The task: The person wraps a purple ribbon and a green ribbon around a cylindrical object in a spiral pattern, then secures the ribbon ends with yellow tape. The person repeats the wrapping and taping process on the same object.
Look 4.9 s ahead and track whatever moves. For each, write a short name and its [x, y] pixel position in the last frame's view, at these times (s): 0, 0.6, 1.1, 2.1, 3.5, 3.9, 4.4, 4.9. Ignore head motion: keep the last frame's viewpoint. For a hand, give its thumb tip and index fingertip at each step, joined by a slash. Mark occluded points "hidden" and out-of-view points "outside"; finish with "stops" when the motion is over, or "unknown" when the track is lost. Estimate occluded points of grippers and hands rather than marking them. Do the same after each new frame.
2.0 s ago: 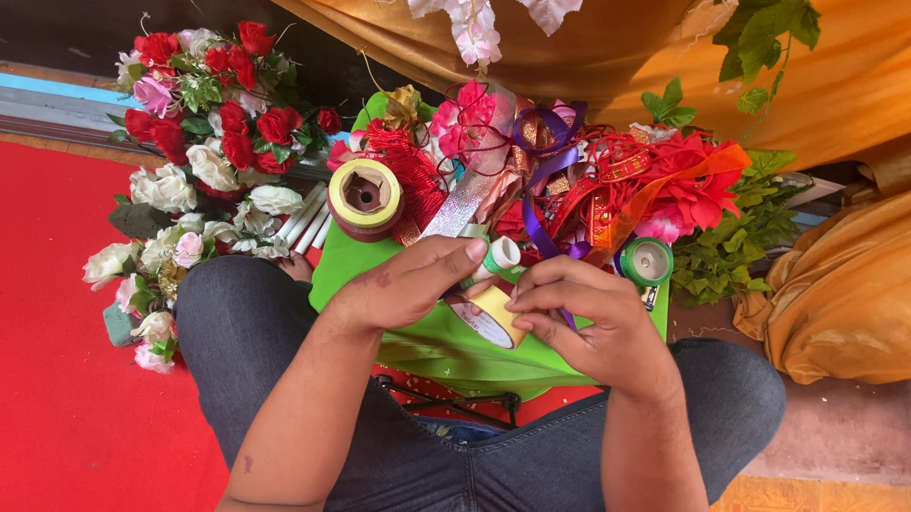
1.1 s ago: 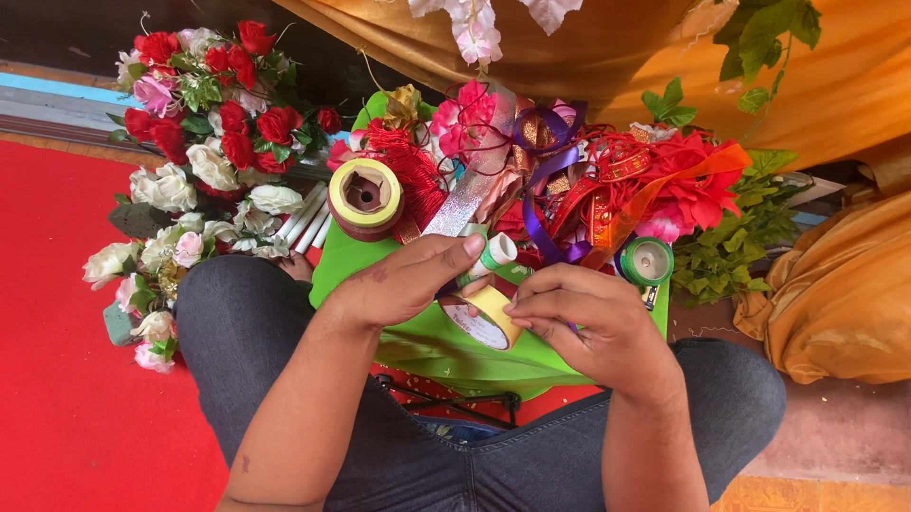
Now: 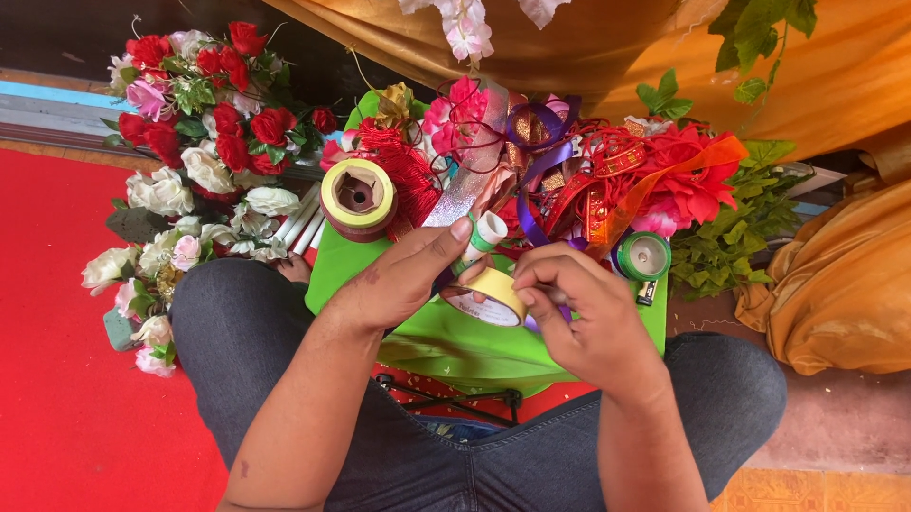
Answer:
white tube wrapped in purple and green ribbon: [448, 270] [448, 281] [441, 280] [421, 256] [439, 285] [447, 291] stops
yellow tape roll: [484, 294] [487, 314] [489, 314] [486, 270] [492, 318] [500, 324] stops
left hand: [469, 217]/[473, 284] [468, 230]/[470, 294] [461, 225]/[472, 286] [410, 210]/[445, 266] [455, 234]/[459, 302] [467, 242]/[468, 309] stops
right hand: [523, 284]/[520, 292] [520, 303]/[519, 312] [525, 311]/[518, 292] [570, 260]/[574, 262] [488, 338]/[514, 313] [495, 339]/[535, 339] [498, 335]/[539, 333] [492, 343]/[532, 311]

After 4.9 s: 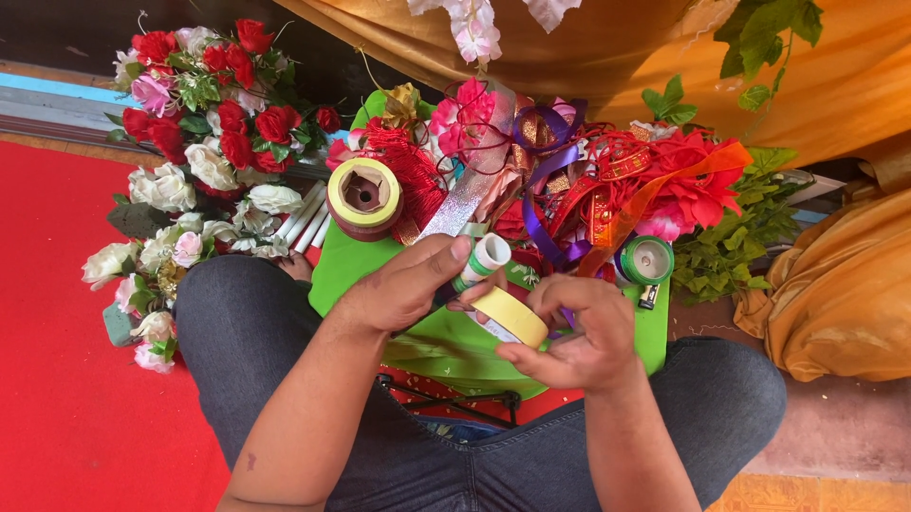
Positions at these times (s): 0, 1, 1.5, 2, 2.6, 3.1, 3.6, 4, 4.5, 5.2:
yellow tape roll: [508, 319] [489, 310] [494, 317] [494, 317] [492, 311] [487, 294] [493, 293] [500, 316] stops
left hand: [475, 236]/[474, 304] [464, 224]/[466, 290] [472, 228]/[471, 294] [470, 228]/[469, 296] [471, 226]/[474, 286] [473, 211]/[477, 280] [464, 208]/[471, 280] [474, 223]/[476, 291] stops
right hand: [498, 341]/[538, 310] [523, 312]/[524, 286] [521, 313]/[524, 315] [528, 309]/[527, 288] [524, 302]/[526, 311] [529, 281]/[527, 287] [528, 281]/[526, 284] [529, 306]/[529, 307] [536, 307]/[532, 314] [538, 309]/[535, 312]

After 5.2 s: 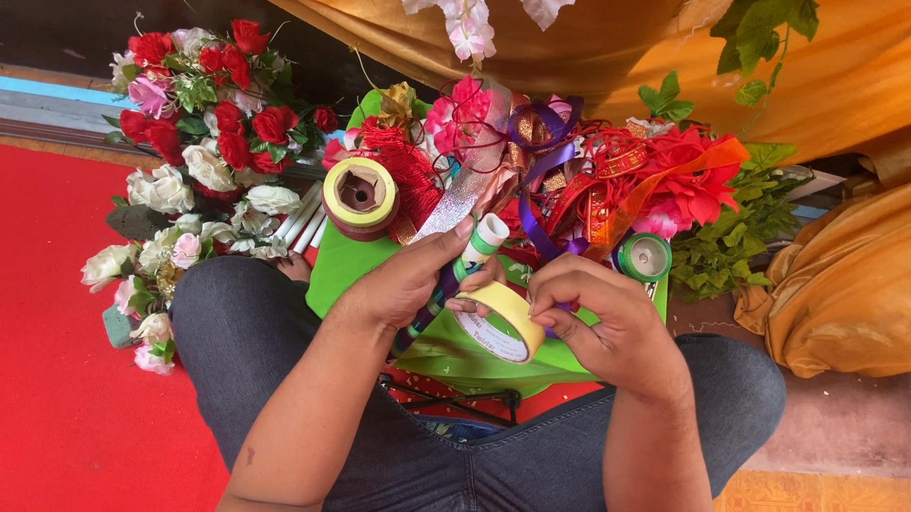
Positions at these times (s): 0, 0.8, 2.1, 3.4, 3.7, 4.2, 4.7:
white tube wrapped in purple and green ribbon: [447, 284] [445, 277] [450, 268] [428, 276] [420, 273] [420, 267] [438, 270]
yellow tape roll: [498, 321] [495, 313] [497, 297] [481, 297] stops
left hand: [474, 220]/[475, 291] [469, 212]/[472, 281] [467, 204]/[481, 273] [512, 264]/[517, 245] [514, 266]/[517, 247] [524, 277]/[521, 249] [520, 279]/[524, 260]
right hand: [533, 308]/[531, 312] [536, 304]/[534, 297] [530, 309]/[541, 264] [537, 258]/[576, 228] [531, 265]/[569, 232] [534, 273]/[565, 234] [567, 241]/[563, 238]

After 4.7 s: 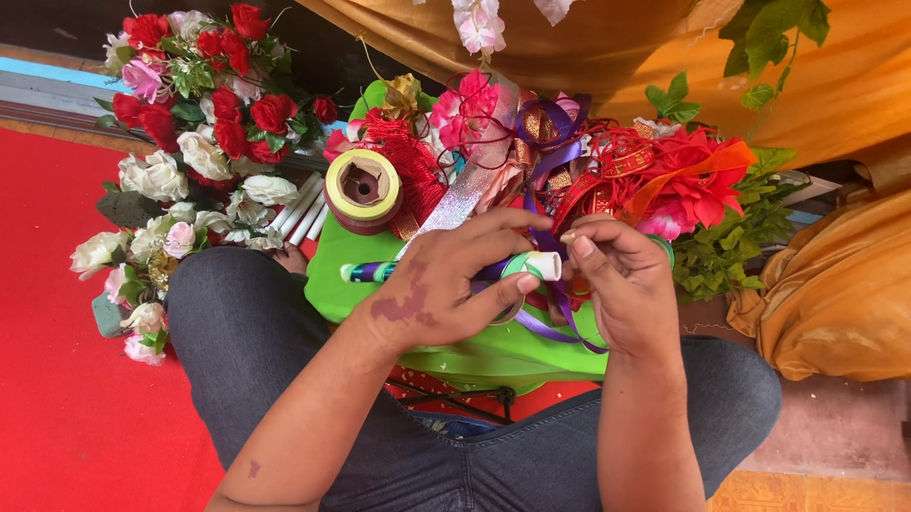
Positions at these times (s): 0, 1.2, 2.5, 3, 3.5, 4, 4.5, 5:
white tube wrapped in purple and green ribbon: [453, 269] [468, 256] [466, 253] [425, 265] [417, 273] stops
left hand: [537, 280]/[541, 261] [521, 246]/[543, 252] [513, 241]/[532, 248] [526, 270]/[521, 253] [527, 279]/[515, 261] [527, 282]/[515, 262] [525, 280]/[515, 259] [526, 271]/[514, 252]
right hand: [578, 241]/[574, 238] [566, 235]/[577, 224] [570, 247]/[572, 243] [554, 275]/[559, 271] [540, 265]/[545, 268] [539, 267]/[543, 269] [540, 264]/[543, 256] [546, 257]/[546, 245]

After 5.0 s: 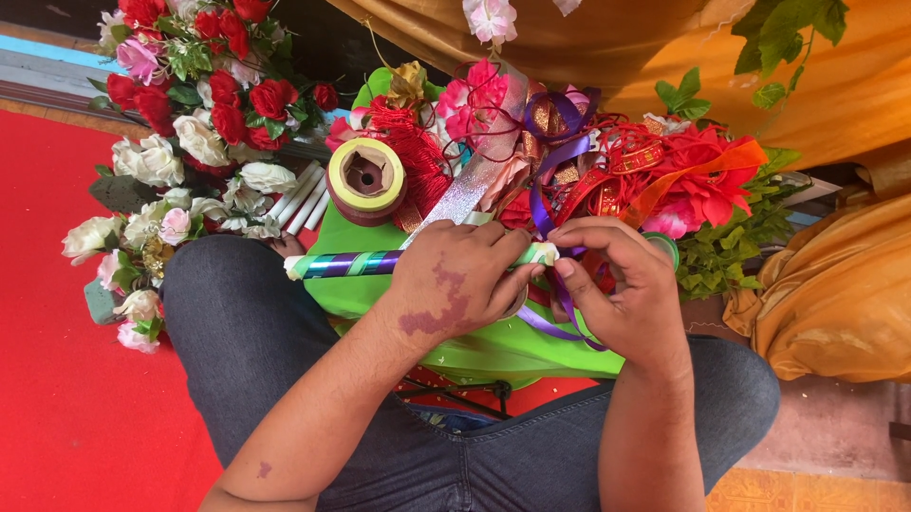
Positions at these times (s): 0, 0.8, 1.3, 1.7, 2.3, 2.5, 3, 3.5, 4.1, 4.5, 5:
white tube wrapped in purple and green ribbon: [421, 260] [418, 263] [412, 258] [410, 257] [416, 257] [416, 257] [416, 256] [417, 251] [421, 254] [439, 262] [470, 265]
left hand: [535, 267]/[522, 247] [535, 272]/[522, 250] [531, 275]/[518, 252] [529, 275]/[517, 255] [533, 277]/[523, 252] [532, 277]/[523, 253] [533, 278]/[521, 256] [533, 266]/[527, 239] [532, 263]/[528, 246] [525, 243]/[535, 235] [547, 262]/[548, 220]
right hand: [557, 253]/[557, 240] [547, 256]/[548, 253] [546, 262]/[550, 249] [540, 265]/[549, 249] [541, 268]/[548, 236] [539, 267]/[546, 236] [540, 264]/[542, 237] [547, 264]/[548, 239] [557, 251]/[550, 243] [555, 252]/[553, 227] [575, 243]/[575, 213]

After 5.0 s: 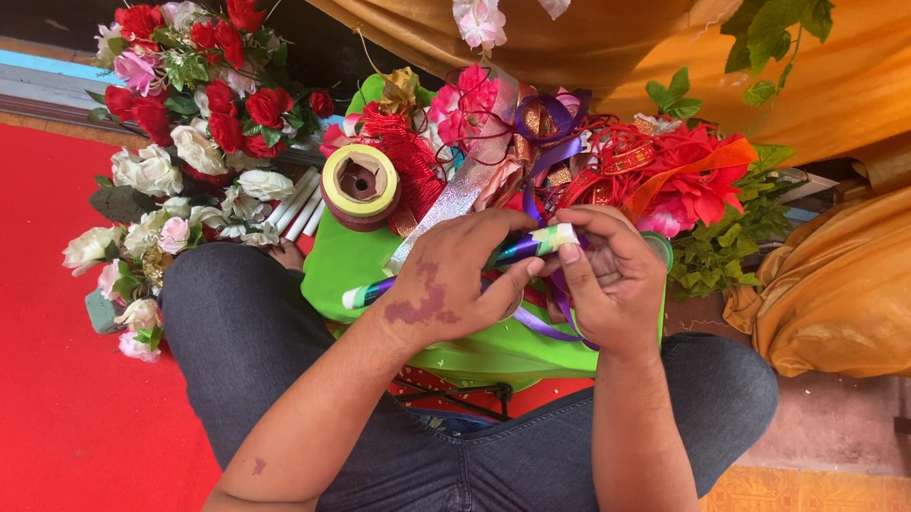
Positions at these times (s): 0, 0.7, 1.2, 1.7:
white tube wrapped in purple and green ribbon: [461, 266] [477, 263] [484, 265] [471, 265]
left hand: [537, 261]/[537, 220] [533, 257]/[540, 232] [532, 262]/[532, 232] [537, 258]/[524, 257]
right hand: [565, 242]/[565, 212] [591, 240]/[594, 215] [590, 249]/[595, 225] [556, 256]/[562, 239]

